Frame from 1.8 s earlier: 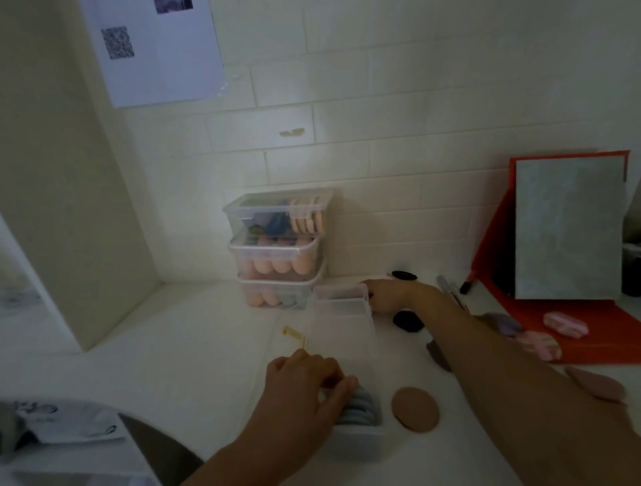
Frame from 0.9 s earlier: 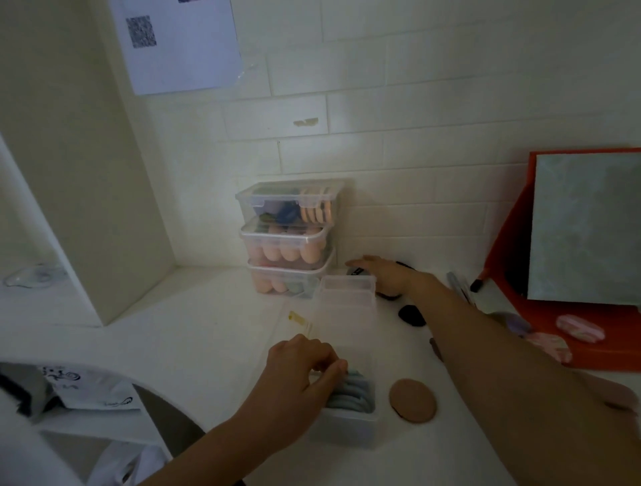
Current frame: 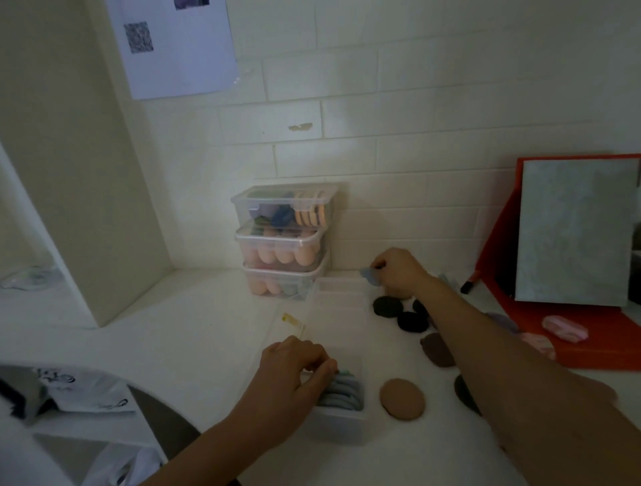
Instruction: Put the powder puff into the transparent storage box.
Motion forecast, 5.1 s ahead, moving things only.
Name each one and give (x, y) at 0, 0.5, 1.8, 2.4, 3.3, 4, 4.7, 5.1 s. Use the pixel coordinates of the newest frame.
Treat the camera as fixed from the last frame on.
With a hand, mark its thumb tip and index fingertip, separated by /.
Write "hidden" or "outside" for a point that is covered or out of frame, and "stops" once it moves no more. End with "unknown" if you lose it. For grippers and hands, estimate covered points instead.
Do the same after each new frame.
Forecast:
gray-blue powder puff: (371, 275) (383, 312) (332, 389) (340, 404) (364, 407) stops
lilac powder puff: (504, 323) (504, 323) (504, 323) (504, 323) (491, 326) (379, 321) (361, 359) (363, 365)
left hand: (333, 362)/(332, 377) (333, 363)/(339, 376) (332, 358)/(339, 363) (336, 357)/(345, 368) (361, 367)/(375, 362) (357, 361)/(365, 370) (356, 361)/(364, 363) (357, 362)/(369, 365)
right hand: (369, 270)/(371, 273) (393, 298)/(390, 289) (336, 352)/(342, 348) (345, 361)/(339, 359) (483, 324)/(502, 327) (388, 295)/(367, 294) (351, 344)/(377, 356) (355, 346)/(371, 353)

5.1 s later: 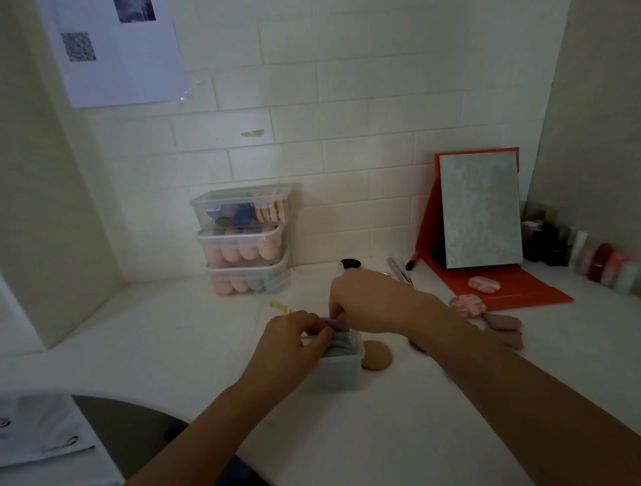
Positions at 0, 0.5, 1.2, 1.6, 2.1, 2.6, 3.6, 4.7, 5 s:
lilac powder puff: (334, 324) hidden hidden hidden (349, 341) stops
mauve-brown powder puff: (398, 315) (398, 315) (398, 315) (398, 315) (398, 315) (398, 315) (333, 313) hidden hidden
transparent divided storage box: (329, 339) (329, 339) (361, 346) (357, 351) (336, 348) stops
left hand: (328, 324)/(338, 326) (333, 329)/(336, 338) (354, 339)/(355, 342) (355, 336)/(360, 328) (335, 333)/(330, 326) (329, 339)/(354, 331) (315, 325)/(317, 288) (328, 319)/(337, 324) (328, 317)/(339, 323)
right hand: (325, 312)/(338, 318) (331, 321)/(340, 337) (373, 334)/(366, 337) (343, 328)/(364, 329) (391, 348)/(377, 331) (399, 295)/(403, 285) (326, 305)/(323, 298) (453, 356)/(442, 329) (447, 356)/(443, 323)

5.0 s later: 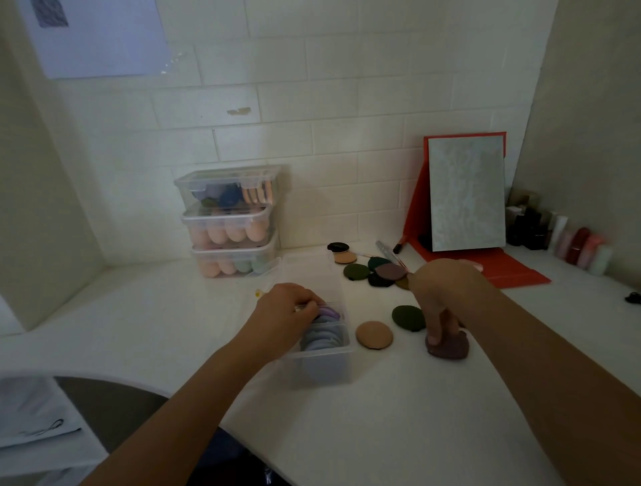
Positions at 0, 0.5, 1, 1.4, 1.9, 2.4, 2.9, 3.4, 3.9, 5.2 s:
mauve-brown powder puff: (448, 345) (409, 296) (324, 279) (323, 292) (328, 297) (332, 302) (332, 302) (332, 302) (332, 302) hidden
mauve-brown powder puff: (391, 271) (391, 271) hidden hidden hidden hidden (389, 270) (383, 268) (336, 257) (330, 275)
left hand: (315, 297)/(325, 303) (315, 295)/(330, 300) (316, 297)/(324, 302) (319, 300)/(323, 302) (320, 300)/(329, 302) (322, 301)/(327, 308) (322, 297)/(339, 293) (327, 292)/(330, 289) (323, 290)/(324, 286) (345, 297)/(326, 299)
right hand: (430, 333)/(427, 303) (391, 298)/(401, 282) (327, 273)/(322, 263) (319, 284)/(309, 279) (322, 299)/(317, 296) (336, 277)/(334, 278) (388, 274)/(394, 259) (391, 270)/(389, 266) (340, 255)/(338, 241) (330, 270)/(329, 261)

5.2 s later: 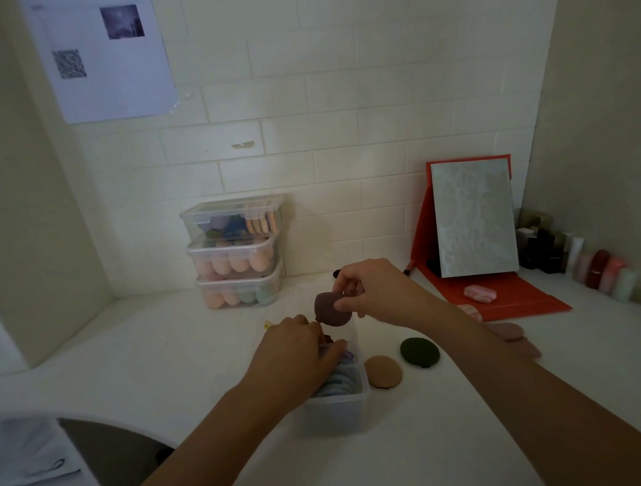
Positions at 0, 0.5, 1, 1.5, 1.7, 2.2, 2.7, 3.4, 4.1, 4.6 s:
mauve-brown powder puff: (333, 309) (328, 313) (337, 335) hidden hidden hidden hidden hidden hidden hidden
olive-brown powder puff: (486, 345) (486, 345) (486, 345) (486, 345) (486, 345) (486, 345) (485, 351) (345, 319) hidden hidden
left hand: (348, 332)/(330, 333) (349, 334)/(335, 335) (346, 341)/(332, 336) (346, 341)/(333, 331) (348, 339)/(335, 333) (350, 338)/(343, 336) (352, 333)/(345, 337) (352, 330)/(345, 329) (356, 335)/(350, 337) (353, 334)/(349, 336)
right hand: (333, 303)/(331, 293) (328, 305)/(325, 296) (330, 322)/(324, 315) (329, 331)/(322, 323) (339, 339)/(324, 336) (457, 309)/(450, 300) (494, 354)/(465, 339) (341, 313)/(334, 303) (352, 318)/(357, 336) (343, 320)/(336, 320)

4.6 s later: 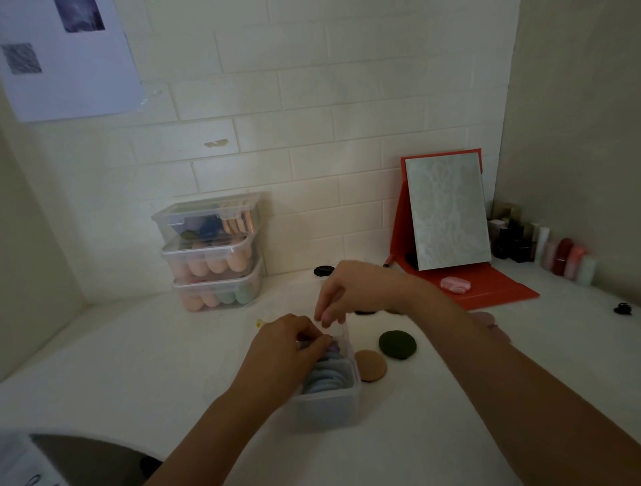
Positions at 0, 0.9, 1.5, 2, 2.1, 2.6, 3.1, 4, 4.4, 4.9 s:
olive-brown powder puff with ribbon: (395, 303) (395, 303) (388, 292) (318, 307) (316, 304) (318, 318) (317, 328) stops
dark green powder puff: (398, 344) (398, 344) (398, 344) (398, 344) (398, 344) (398, 344) (398, 344) (398, 344) (395, 342) (338, 285)
transparent divided storage box: (320, 359) (320, 359) (320, 359) (320, 359) (320, 359) (312, 375) (304, 379) (293, 355) (312, 350) (312, 350)
left hand: (331, 331)/(327, 333) (331, 332)/(326, 334) (330, 332)/(327, 333) (330, 330)/(326, 332) (331, 331)/(327, 333) (323, 346)/(327, 340) (319, 347)/(315, 352) (333, 341)/(330, 336) (335, 332)/(326, 342) (316, 320)/(319, 338)
right hand: (320, 318)/(313, 317) (386, 296)/(385, 282) (381, 285)/(391, 287) (311, 293)/(312, 293) (311, 291)/(314, 291) (313, 306)/(318, 306) (315, 323)/(324, 324) (320, 315)/(318, 311) (400, 340)/(394, 320) (341, 285)/(336, 279)

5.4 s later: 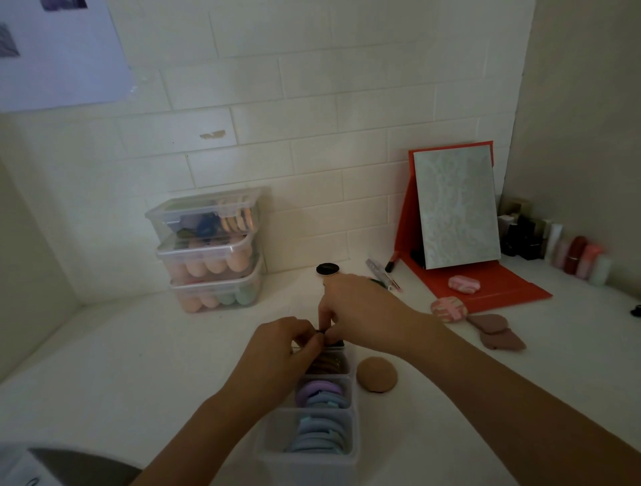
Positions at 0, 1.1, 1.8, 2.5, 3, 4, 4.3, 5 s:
olive green powder puff: hidden (349, 295) (327, 310) (332, 324) (332, 324) hidden hidden hidden
dark teal powder puff: (370, 286) (370, 286) (370, 286) (370, 286) (365, 282) (331, 297) (328, 310) (324, 317)
left hand: (322, 329)/(325, 342) (320, 310)/(317, 328) (319, 308)/(321, 311) (321, 311)/(323, 320) (321, 312)/(331, 317) (321, 311)/(328, 313) stops
right hand: (322, 325)/(319, 324) (348, 297)/(348, 290) (316, 308)/(312, 296) (350, 259)/(347, 262) (362, 286)/(365, 275) (327, 286)/(319, 284) (324, 303)/(319, 297) (323, 309)/(318, 304)

